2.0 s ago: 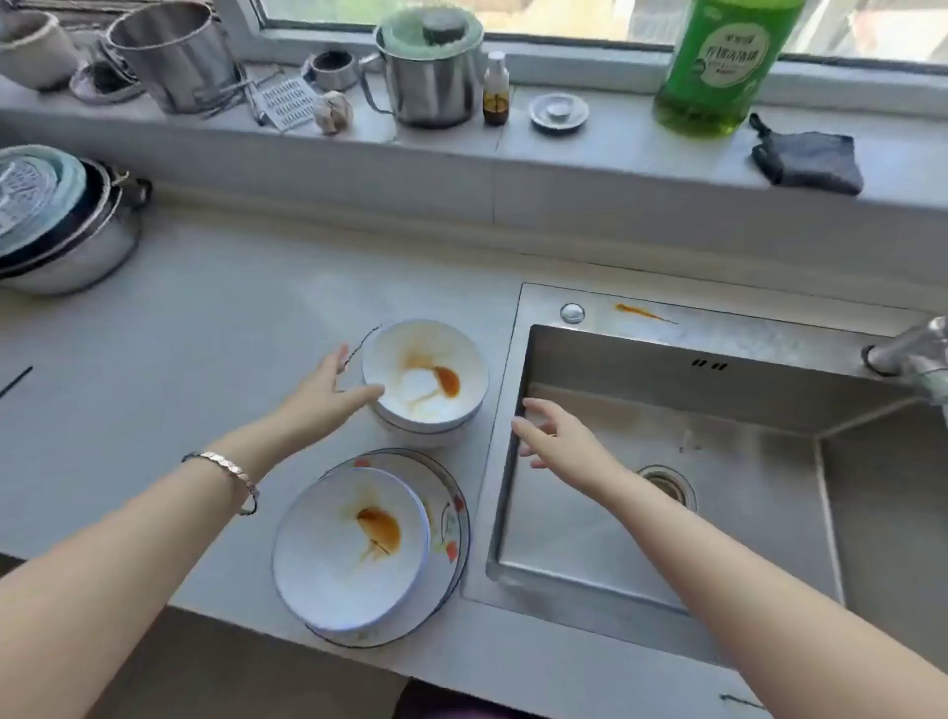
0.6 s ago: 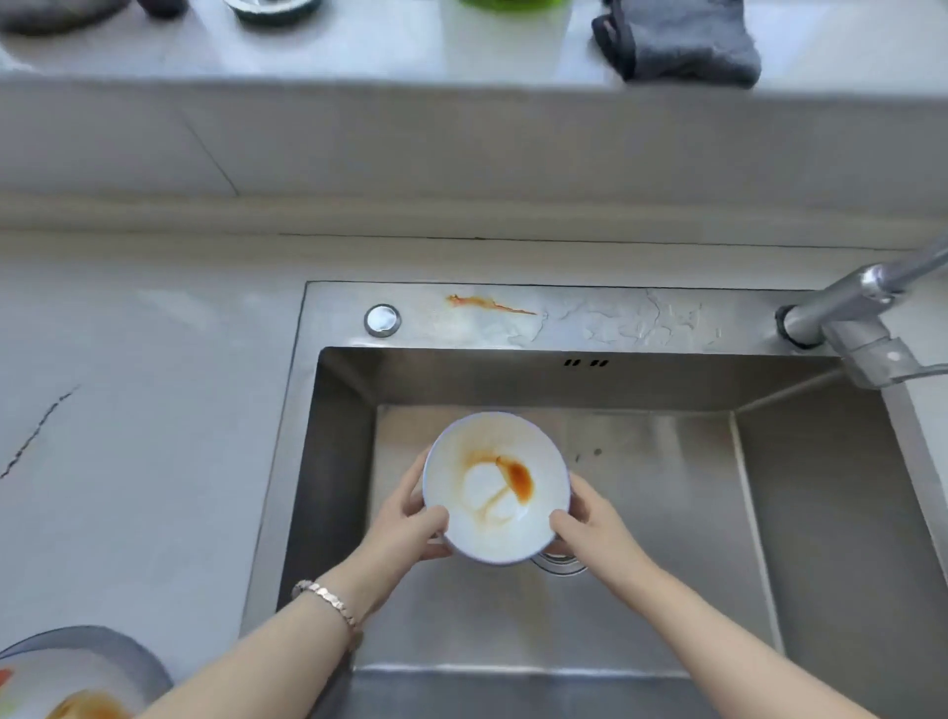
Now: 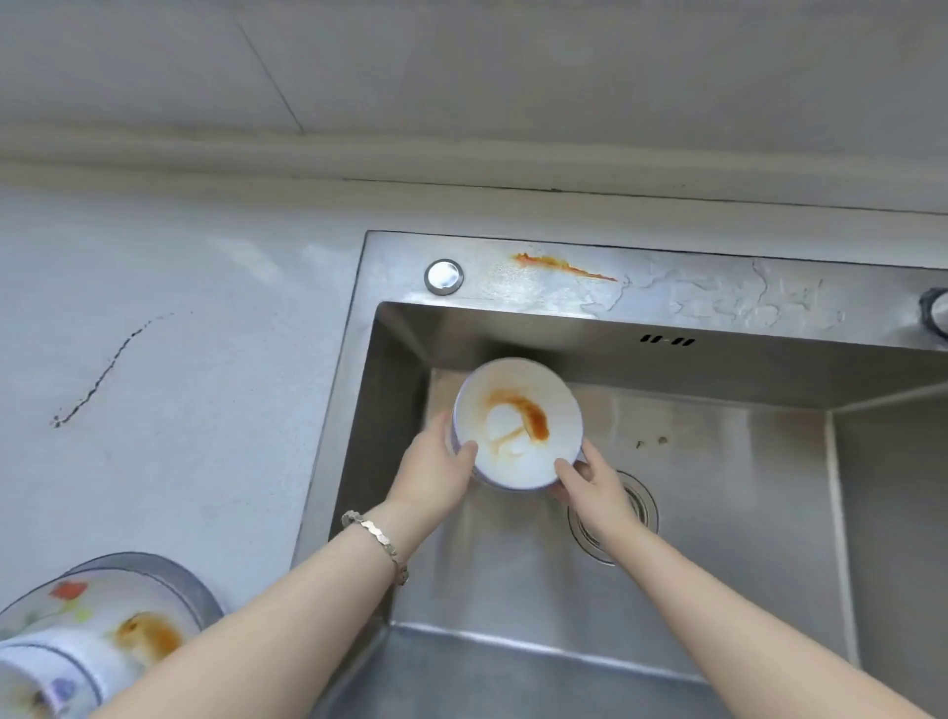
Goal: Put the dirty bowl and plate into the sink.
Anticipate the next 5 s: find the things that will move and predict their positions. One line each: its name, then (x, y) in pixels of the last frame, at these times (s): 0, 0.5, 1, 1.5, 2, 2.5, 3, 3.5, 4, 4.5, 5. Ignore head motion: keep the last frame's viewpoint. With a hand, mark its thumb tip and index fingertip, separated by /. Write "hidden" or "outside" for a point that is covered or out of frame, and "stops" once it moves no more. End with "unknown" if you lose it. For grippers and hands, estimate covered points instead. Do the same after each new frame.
white bowl with blue rim: (517, 424) (485, 415) stops
white bowl with blue rim: (52, 682) (52, 682) outside (486, 707) (688, 480) (618, 442) (619, 432) stops
floral plate: (118, 626) (118, 626) (118, 626) (118, 626) (118, 626) (118, 626) (118, 626) outside outside (625, 628) (691, 610)
floral plate: (178, 581) (178, 581) (178, 581) (178, 581) (178, 581) (178, 581) (178, 581) outside (517, 716) (836, 598) (771, 492)
left hand: (470, 442)/(463, 406) (19, 558)/(77, 511) outside outside/(366, 590) (515, 549)/(520, 536) (489, 572)/(500, 564) (22, 687)/(58, 615) outside outside (492, 606)/(498, 590) (555, 581)/(574, 575)
right hand: (554, 465)/(552, 435) (324, 623)/(319, 603) outside/(62, 681) outside/(570, 665) (737, 538)/(755, 492) (639, 498)/(646, 495) (283, 695)/(287, 663) (210, 670)/(197, 654) outside/(584, 705) (934, 709)/(926, 671) (803, 582)/(804, 543)

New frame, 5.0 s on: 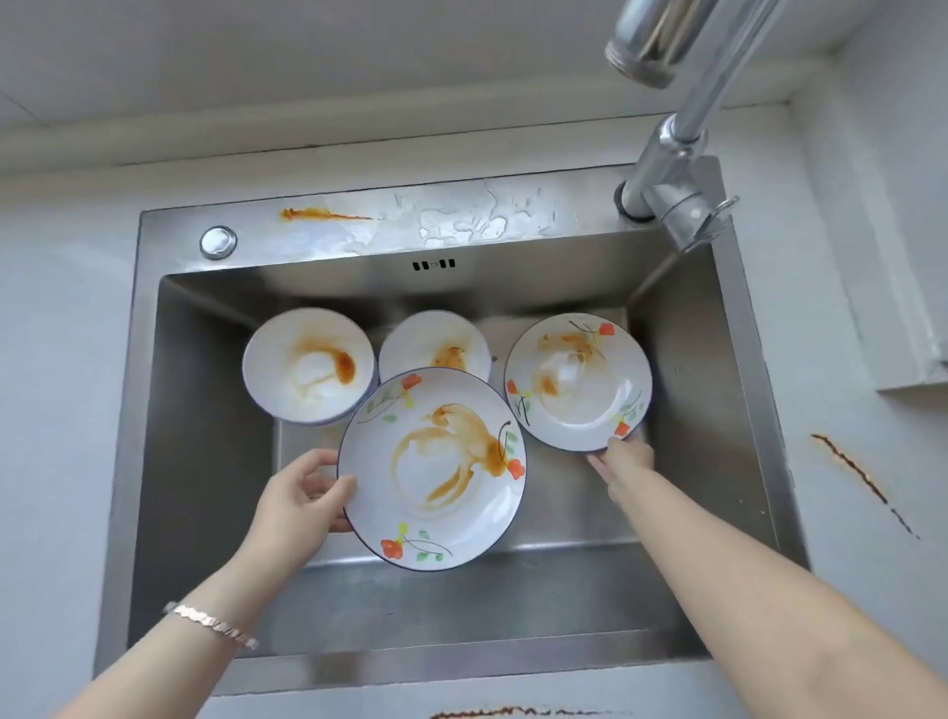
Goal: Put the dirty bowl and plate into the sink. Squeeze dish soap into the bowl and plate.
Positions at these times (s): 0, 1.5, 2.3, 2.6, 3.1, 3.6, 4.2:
floral plate: (431, 468) (624, 504) stops
floral plate: (578, 381) (569, 356) stops
green dish soap pump bottle: outside outside outside outside outside (513, 554) outside
left hand: (351, 480)/(358, 470) (486, 473)/(487, 455) outside outside outside outside/(331, 387) outside/(759, 663)
right hand: (603, 446)/(610, 417) (605, 440)/(591, 429) outside outside outside unknown

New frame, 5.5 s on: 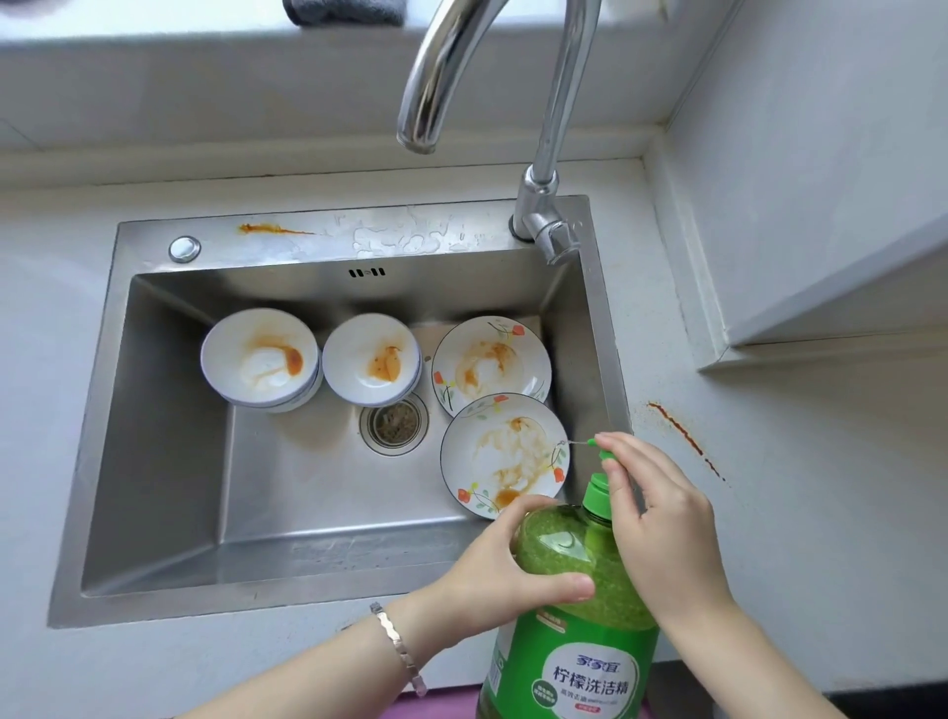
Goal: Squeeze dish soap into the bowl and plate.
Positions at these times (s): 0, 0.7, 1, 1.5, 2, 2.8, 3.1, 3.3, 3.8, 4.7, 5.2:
white bowl with blue rim: (372, 359) (372, 359) (372, 359) (372, 359) (372, 359) (372, 359) (372, 359) (372, 359) (370, 357) (368, 359) (353, 462)
green dish soap pump bottle: (575, 615) (525, 482) (519, 484) (487, 486) (432, 494) (341, 501) (352, 478) (410, 450) (502, 378) (498, 388) (501, 392)
left hand: (598, 594)/(571, 504) (518, 418)/(503, 356) (493, 414)/(483, 367) (452, 420)/(437, 372) (380, 422)/(372, 378) (245, 438)/(251, 388) (267, 458)/(270, 372) (334, 482)/(332, 373) (349, 384)/(330, 376) (348, 396)/(327, 362) (316, 488)/(316, 441)
right hand: (607, 464)/(589, 438) (526, 302)/(517, 279) (492, 309)/(481, 292) (440, 311)/(428, 290) (373, 325)/(358, 311) (240, 336)/(222, 316) (251, 321)/(262, 320) (298, 357)/(320, 336) (431, 347)/(456, 319) (450, 347)/(472, 317) (447, 361)/(476, 328)

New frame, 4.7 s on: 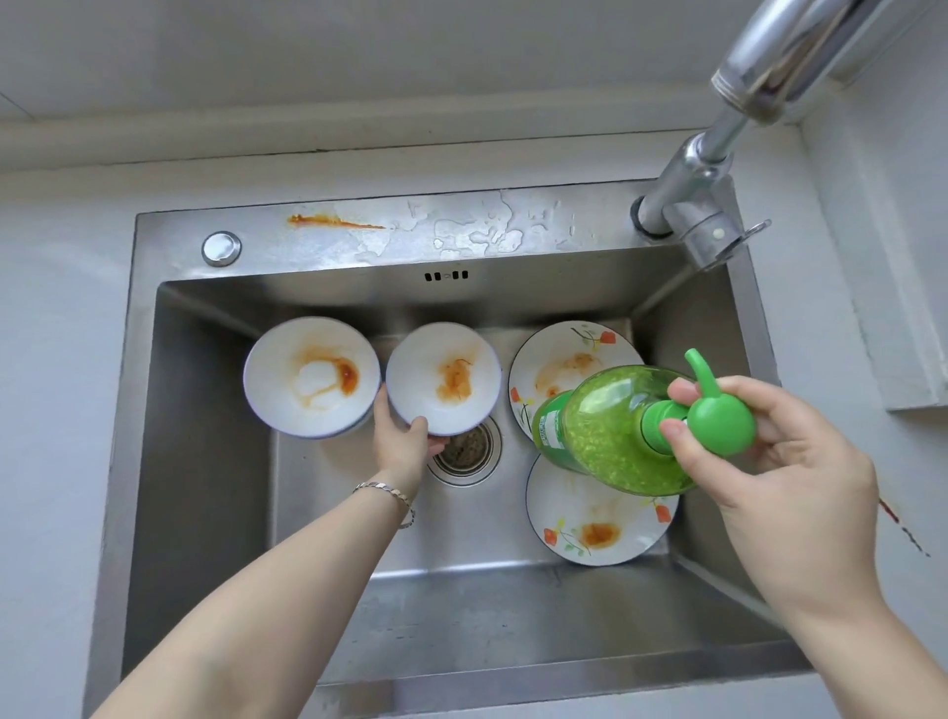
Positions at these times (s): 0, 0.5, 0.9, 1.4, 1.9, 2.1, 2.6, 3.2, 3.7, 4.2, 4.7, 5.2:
white bowl with blue rim: (311, 377) (311, 377) (311, 377) (315, 379) (310, 408) (308, 409) (305, 511) (344, 528) (319, 526) stops
white bowl with blue rim: (443, 379) (440, 525) (455, 529) (409, 550) stops
white bowl with blue rim: hidden hidden hidden hidden hidden hidden (292, 413) (292, 413) (301, 411) (359, 459) (398, 512) (375, 495)
green dish soap pump bottle: (625, 430) (643, 469) (592, 497) (505, 511) (461, 529) (461, 537) (485, 581) (493, 596) (488, 558) (537, 543) (584, 594) outside
left hand: (419, 424)/(390, 381) (388, 539)/(383, 478) (417, 525)/(413, 481) (278, 422)/(273, 393) (255, 437)/(268, 413) (249, 434)/(267, 399) (236, 529)/(253, 479) (287, 545)/(296, 502) (275, 442)/(275, 423) (314, 490)/(315, 453) (355, 525)/(348, 499) outside/(614, 640)
right hand: (658, 428)/(698, 384) (688, 468)/(722, 410) (651, 483)/(675, 449) (563, 527)/(594, 440) (511, 545)/(547, 457) (512, 553)/(545, 471) (551, 611)/(580, 498) (569, 624)/(588, 513) (546, 586)/(579, 492) (611, 576)/(634, 476) (676, 658)/(676, 518) outside

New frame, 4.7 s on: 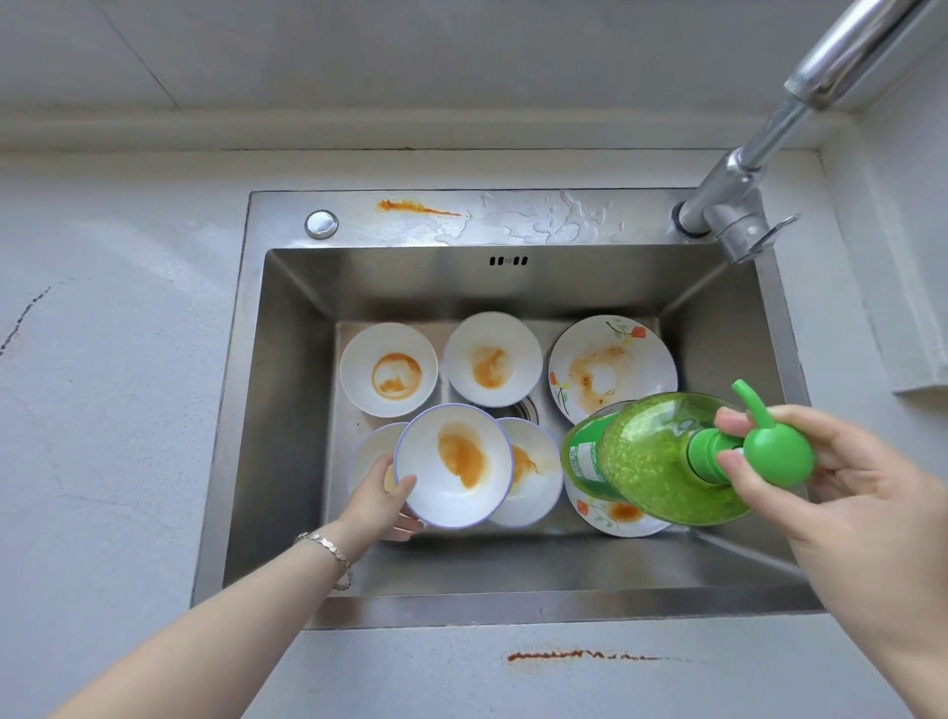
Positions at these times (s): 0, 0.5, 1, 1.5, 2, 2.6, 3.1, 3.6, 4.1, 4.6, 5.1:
white bowl with blue rim: (453, 465) (433, 446) stops
green dish soap pump bottle: (667, 458) hidden outside (418, 622) (457, 609) (445, 516) (461, 411) (465, 413) (377, 420) (323, 437) outside
left hand: (414, 475)/(405, 455) (736, 696)/(719, 428) (534, 702)/(488, 490) (464, 617)/(467, 494) (490, 607)/(489, 502) (506, 496)/(507, 392) (524, 435)/(517, 360) (510, 425)/(503, 366) (423, 444)/(414, 374) (386, 449)/(377, 380) (313, 405)/(258, 251)
right hand: (753, 458)/(733, 415) (773, 522)/(802, 433) (484, 479)/(533, 405) (488, 427)/(478, 402) (518, 438)/(507, 418) (541, 309)/(534, 278) (554, 293)/(547, 283) (532, 313)/(528, 299) (427, 298)/(419, 275) (375, 318)/(361, 298) (235, 207)/(227, 160)

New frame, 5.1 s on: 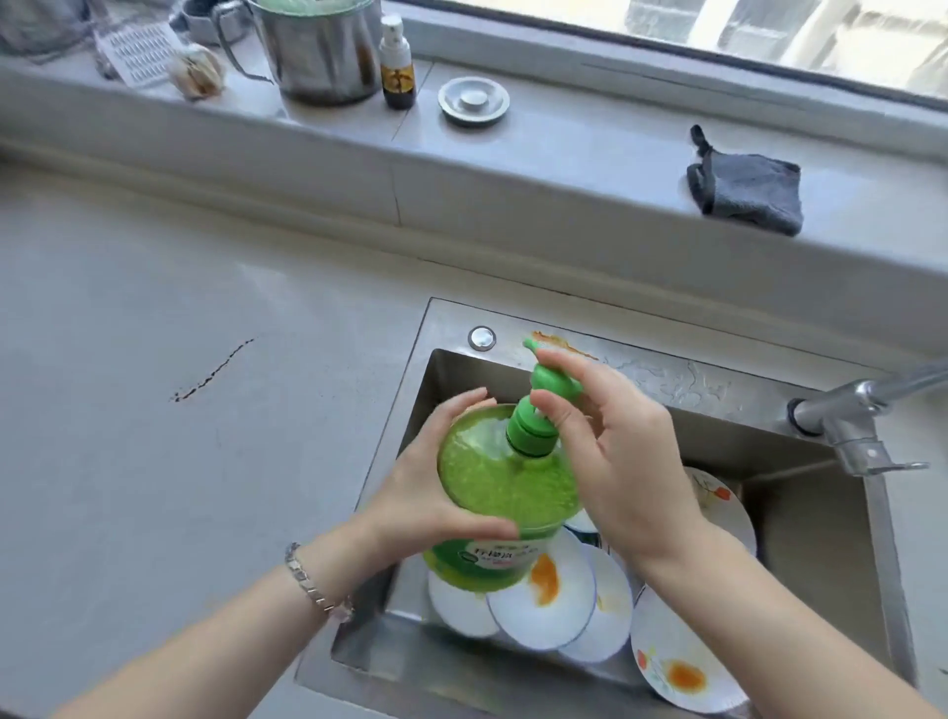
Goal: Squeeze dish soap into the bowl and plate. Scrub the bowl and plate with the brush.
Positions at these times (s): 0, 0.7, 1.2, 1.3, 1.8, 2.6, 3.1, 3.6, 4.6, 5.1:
green dish soap pump bottle: (501, 489) (421, 240) (523, 247) (523, 247) hidden hidden hidden hidden hidden hidden
left hand: (524, 538)/(499, 396) (437, 384)/(439, 381) (819, 356)/(794, 360) outside unknown
right hand: (537, 393)/(527, 350) (438, 164)/(423, 117) outside outside unknown

